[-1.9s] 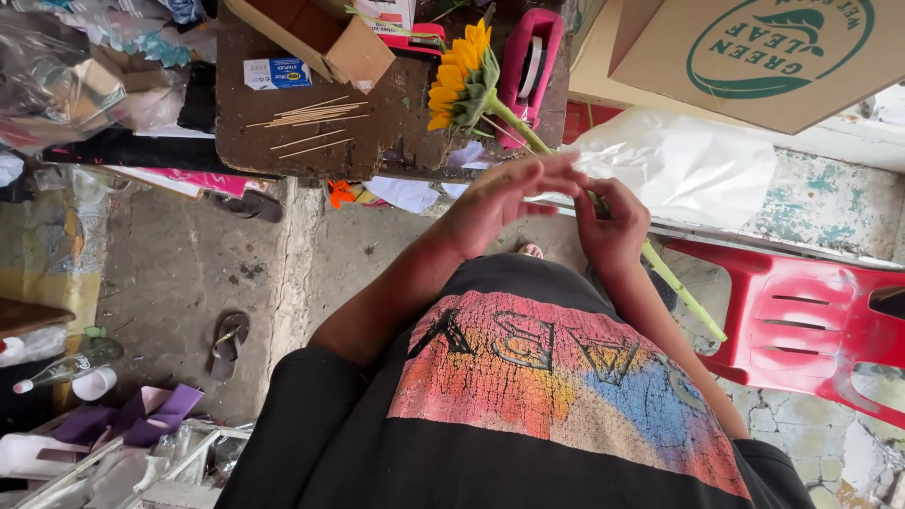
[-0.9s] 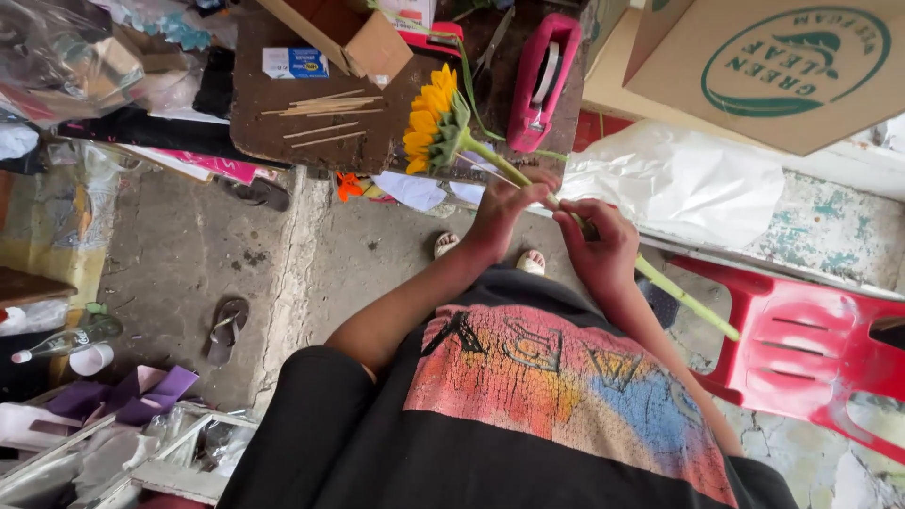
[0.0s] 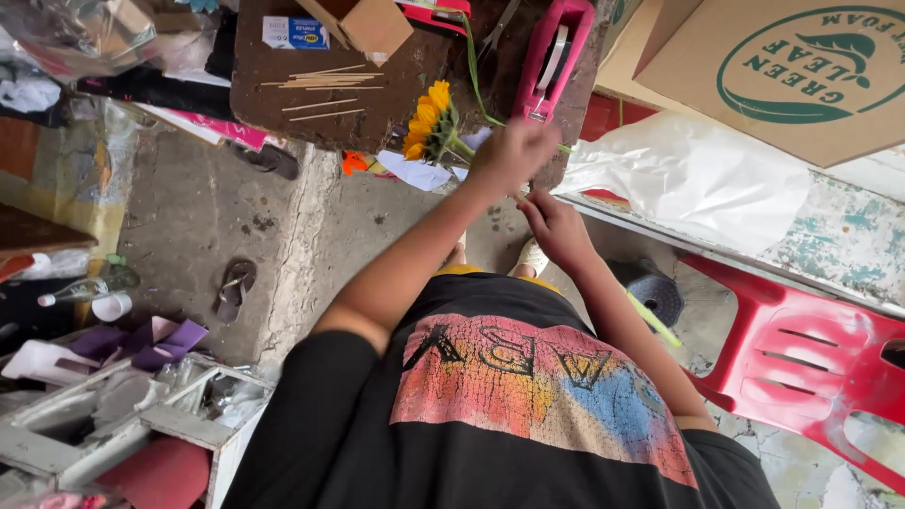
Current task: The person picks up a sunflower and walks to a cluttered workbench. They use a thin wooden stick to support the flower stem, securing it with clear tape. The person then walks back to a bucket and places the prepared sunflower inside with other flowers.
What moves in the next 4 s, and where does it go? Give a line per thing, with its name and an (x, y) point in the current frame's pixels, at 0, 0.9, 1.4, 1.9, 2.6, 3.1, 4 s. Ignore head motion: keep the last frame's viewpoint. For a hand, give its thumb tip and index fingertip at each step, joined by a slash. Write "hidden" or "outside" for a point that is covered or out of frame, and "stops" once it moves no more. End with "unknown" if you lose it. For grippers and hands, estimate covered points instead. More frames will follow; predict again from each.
long-stemmed sunflower with wooden support stick: (460, 144) (428, 146) (434, 147) (460, 134) (497, 110) (466, 151) (520, 102)
left hand: (558, 141)/(547, 157) (488, 196)/(486, 202) (517, 178)/(497, 132) (531, 132)/(538, 128) (553, 168)/(548, 190) (578, 151)/(578, 148) (547, 190)/(551, 196)
right hand: (522, 203)/(524, 205) (501, 178)/(503, 187) (512, 185)/(508, 200) (523, 186)/(520, 197) (552, 180)/(559, 180) (533, 198)/(540, 194) (583, 183)/(575, 186)

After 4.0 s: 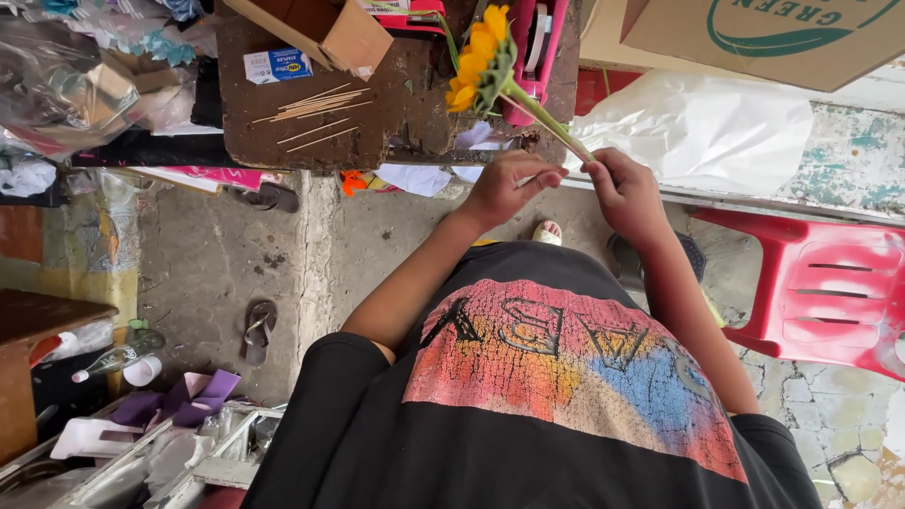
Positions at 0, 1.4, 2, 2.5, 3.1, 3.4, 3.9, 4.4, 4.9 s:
long-stemmed sunflower with wooden support stick: (515, 93) (508, 128) (514, 121) (472, 148) (473, 132) (478, 141) (467, 161) (484, 150) (479, 156)
left hand: (560, 175)/(565, 180) (568, 175)/(551, 193) (555, 187)/(574, 169) (571, 144)/(561, 138) (559, 139)/(564, 159) (537, 208)/(536, 213) (518, 182)/(516, 187) (549, 154)/(545, 118) (533, 127)/(540, 121)
right hand: (594, 160)/(585, 165) (581, 188)/(581, 183) (583, 189)/(583, 184) (568, 204)/(571, 202) (562, 187)/(561, 179) (557, 178)/(550, 171) (553, 182)/(540, 186) (565, 188)/(559, 202) (557, 188)/(545, 193)

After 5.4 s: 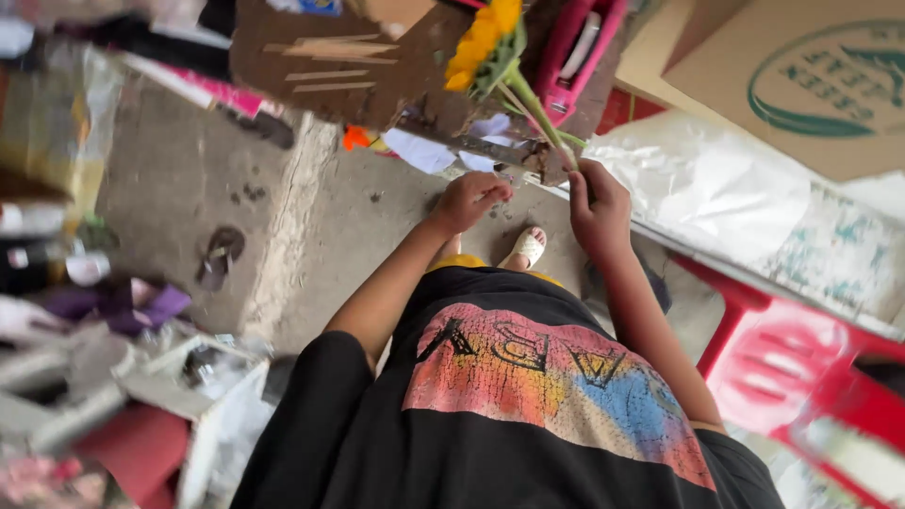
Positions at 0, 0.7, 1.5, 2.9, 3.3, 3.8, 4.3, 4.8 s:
long-stemmed sunflower with wooden support stick: (516, 82) (240, 333) outside outside outside outside outside outside
left hand: (512, 191)/(513, 195) (315, 270)/(306, 271) outside outside outside outside outside outside
right hand: (577, 174)/(570, 168) (332, 326)/(343, 323) outside outside outside outside outside outside

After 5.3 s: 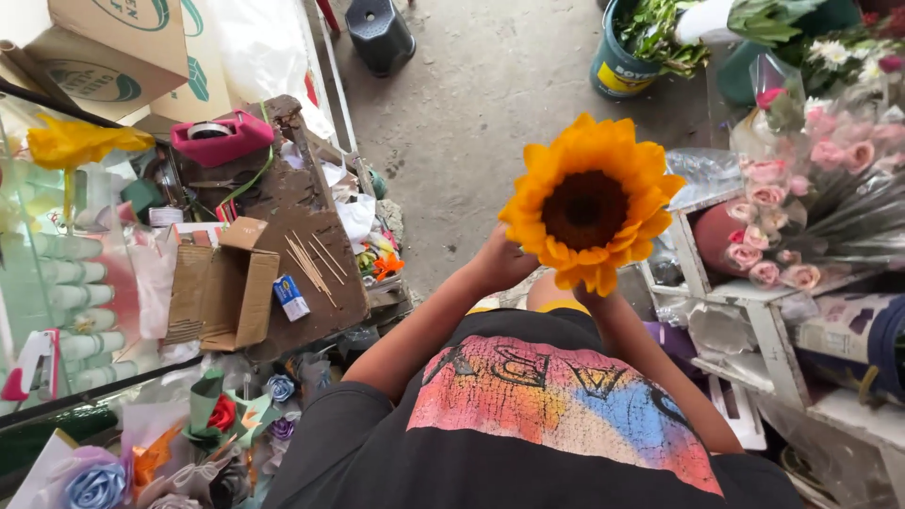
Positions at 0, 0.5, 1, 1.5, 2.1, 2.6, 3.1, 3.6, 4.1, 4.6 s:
long-stemmed sunflower with wooden support stick: (585, 219) (581, 65) outside outside outside outside outside outside outside outside
left hand: (563, 241)/(562, 235) (552, 117)/(554, 118) (530, 10)/(539, 6) outside outside outside outside outside outside outside
right hand: (564, 234)/(553, 225) (555, 126)/(544, 133) (546, 22)/(537, 20) outside outside outside outside outside unknown

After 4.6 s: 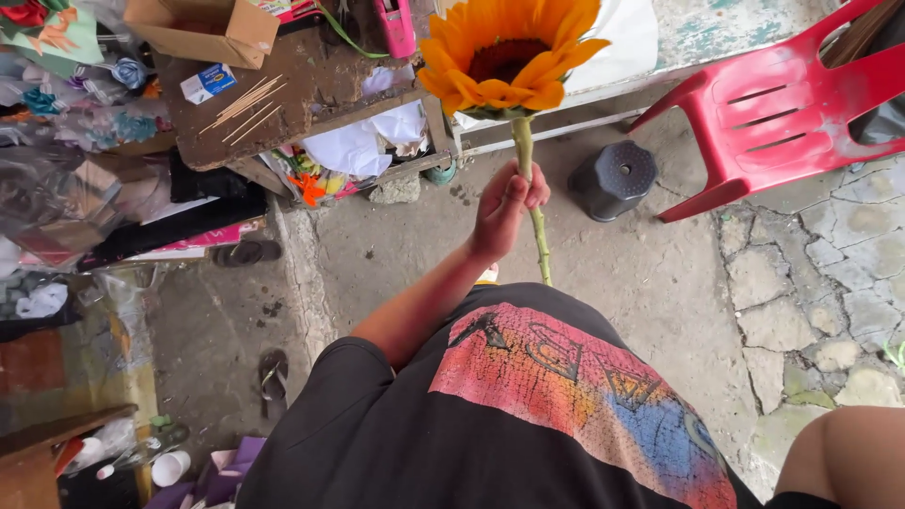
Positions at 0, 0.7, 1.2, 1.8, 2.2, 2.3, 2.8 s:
long-stemmed sunflower with wooden support stick: (518, 99) (481, 149) (517, 145) (765, 190) outside outside outside
left hand: (514, 183)/(530, 198) (510, 196)/(540, 212) (582, 191)/(593, 177) (810, 295)/(827, 293) outside outside outside
right hand: (786, 397)/(804, 350) (555, 253)/(560, 252) (585, 255)/(590, 251) (728, 322)/(736, 325) (809, 349)/(810, 357) (830, 348)/(831, 356) outside

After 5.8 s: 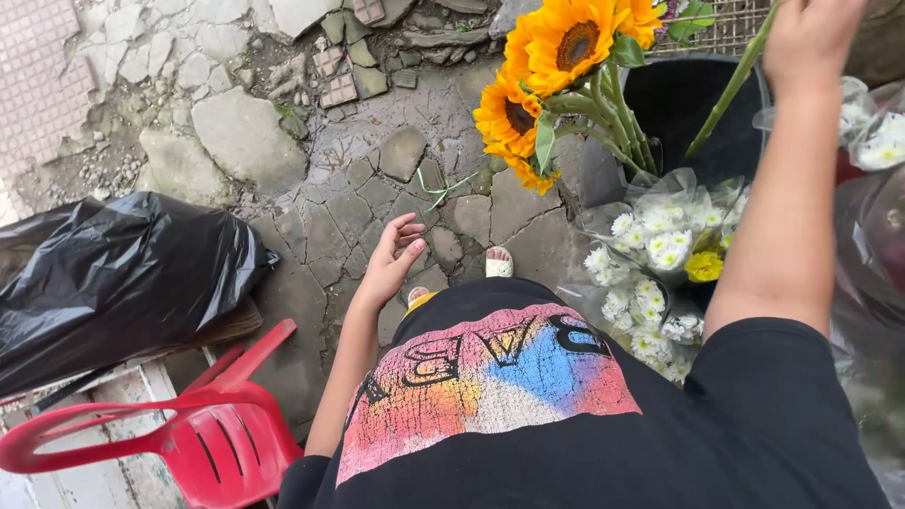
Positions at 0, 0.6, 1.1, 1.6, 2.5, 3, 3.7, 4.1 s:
long-stemmed sunflower with wooden support stick: hidden (669, 15) (661, 69) hidden hidden hidden hidden hidden
left hand: (422, 242)/(415, 215) (423, 267)/(417, 251) (433, 274)/(429, 263) (432, 270)/(424, 256) (392, 355)/(383, 341) outside outside outside

